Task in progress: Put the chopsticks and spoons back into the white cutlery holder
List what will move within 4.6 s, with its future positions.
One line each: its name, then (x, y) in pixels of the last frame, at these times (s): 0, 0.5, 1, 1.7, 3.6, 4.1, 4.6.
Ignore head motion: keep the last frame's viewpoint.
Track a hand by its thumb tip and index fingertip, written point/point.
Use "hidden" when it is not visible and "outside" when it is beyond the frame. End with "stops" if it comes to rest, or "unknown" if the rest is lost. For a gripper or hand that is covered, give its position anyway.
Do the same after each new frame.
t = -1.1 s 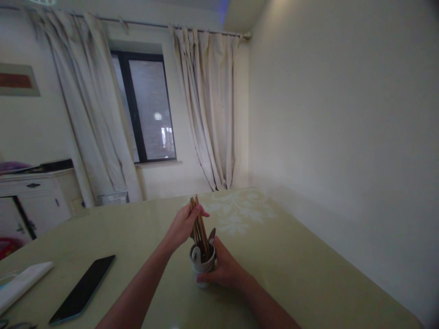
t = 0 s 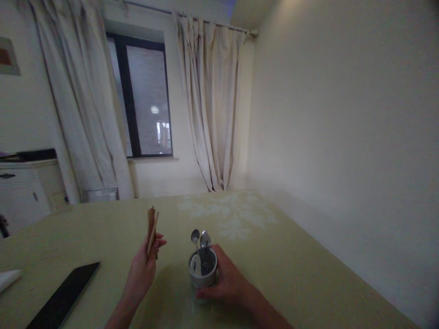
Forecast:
bunch of wooden chopsticks: (151, 236) (167, 251) (166, 259) (161, 263) stops
long metal spoon: (196, 241) (196, 241) (196, 241) (196, 241) (155, 250) (160, 252) (165, 250)
left hand: (159, 241)/(161, 237) (146, 266)/(159, 251) (168, 261)/(166, 249) (177, 254)/(179, 242) (154, 255)/(169, 243) (158, 255)/(170, 247) (162, 255)/(170, 253)

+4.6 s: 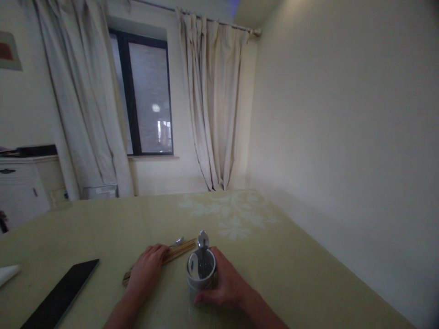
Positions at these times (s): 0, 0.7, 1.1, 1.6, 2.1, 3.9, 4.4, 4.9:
long metal spoon: (203, 244) (206, 244) (226, 228) (203, 242) (158, 241) (152, 253) stops
white ceramic spoon: (194, 267) (194, 267) (194, 267) (194, 267) (194, 267) (215, 241) (177, 236) (149, 247)
left hand: (161, 254)/(169, 251) (196, 249)/(201, 253) (199, 254)/(200, 248) (189, 252)/(194, 248) (144, 245)/(150, 244) (204, 258)/(207, 255) (169, 239)/(171, 239) (133, 249)/(139, 248)

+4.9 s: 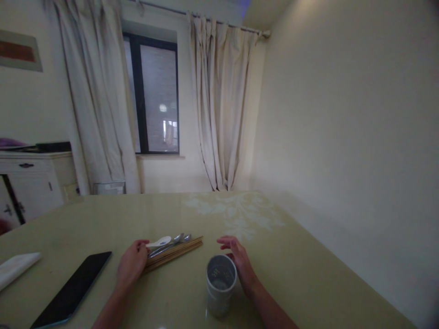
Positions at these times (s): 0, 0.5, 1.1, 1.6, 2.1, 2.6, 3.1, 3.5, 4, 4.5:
white cutlery holder: (221, 285) (221, 285) (220, 274) (224, 257) stops
left hand: (142, 243)/(148, 243) (144, 243)/(148, 244) (176, 249)/(177, 249) (177, 253)/(177, 252) (180, 254)/(181, 252) (182, 255)/(188, 248) (182, 254)/(188, 248) (182, 254)/(188, 246) (181, 254)/(188, 246) (182, 256)/(186, 255)
right hand: (233, 239)/(218, 243) (235, 253)/(213, 249) (222, 292)/(214, 248) (218, 264)/(220, 239) stops

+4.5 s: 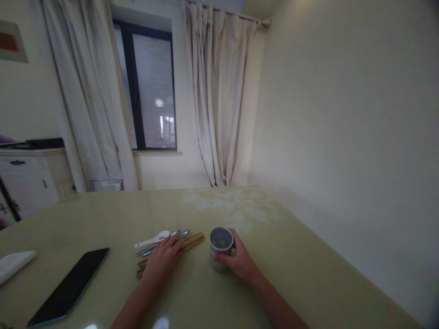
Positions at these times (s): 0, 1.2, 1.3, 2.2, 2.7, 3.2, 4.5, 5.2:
white cutlery holder: (221, 249) (218, 256) (218, 257) (217, 266) (224, 275) (224, 278) (206, 287) (184, 320)
wooden chopstick: hidden hidden hidden (222, 248) (229, 240) (222, 248) (210, 255) hidden
wooden chopstick: hidden hidden hidden hidden hidden hidden (245, 232) (200, 292)
left hand: (181, 250)/(184, 249) (180, 250)/(183, 252) (181, 251)/(183, 254) (205, 263)/(214, 249) (214, 257)/(219, 249) (179, 251)/(181, 252) (180, 250)/(183, 253) (179, 239)/(191, 240)
right hand: (213, 257)/(220, 233) (211, 274)/(214, 239) (211, 276)/(214, 240) (226, 246)/(219, 243) (233, 228)/(230, 231) (229, 230)/(219, 239) (259, 217)/(256, 218) (212, 295)/(209, 283)

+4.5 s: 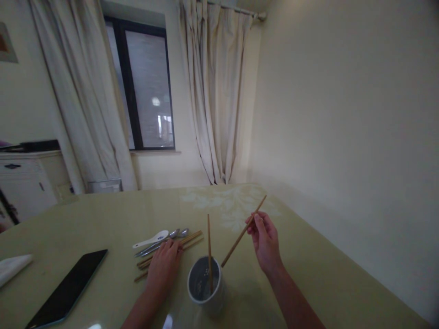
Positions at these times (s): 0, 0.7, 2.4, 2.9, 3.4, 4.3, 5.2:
white cutlery holder: (206, 286) (183, 320) (198, 318) (198, 318) (208, 280) (207, 251) (222, 257)
wooden chopstick: (210, 253) hidden hidden hidden (239, 226) (251, 214) (222, 217)
wooden chopstick: (244, 230) (199, 292) hidden hidden (256, 251) (254, 237) (240, 228)
left hand: (180, 250)/(183, 253) (178, 238)/(190, 239) (194, 234)/(205, 241) (198, 255)/(209, 252) (211, 278)/(211, 260) (199, 234)/(203, 237) (229, 271)/(222, 242)
right hand: (257, 214)/(255, 216) (211, 295)/(207, 283) unknown

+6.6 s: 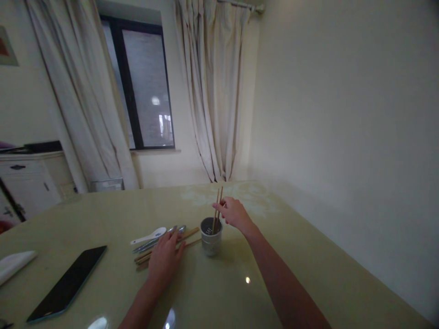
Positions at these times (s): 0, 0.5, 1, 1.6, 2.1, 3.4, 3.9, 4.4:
wooden chopstick: hidden (180, 219) (232, 189) (220, 210) stops
wooden chopstick: hidden hidden hidden hidden (181, 231) (219, 213) stops
wooden chopstick: hidden hidden hidden hidden hidden (177, 234) (199, 216) (219, 201)
left hand: (184, 240)/(184, 240) (184, 217)/(183, 219) (191, 220)/(192, 225) (184, 238)/(185, 238) (189, 211)/(189, 216) (185, 221)/(184, 224) (200, 197)/(199, 196) (182, 232)/(185, 233)
right hand: (214, 203)/(219, 211) (210, 197)/(212, 206) (235, 178)/(235, 182) (222, 200)/(222, 209) (215, 194)/(216, 202) (223, 192)/(224, 190) (194, 206)/(195, 200) (218, 197)/(218, 189)

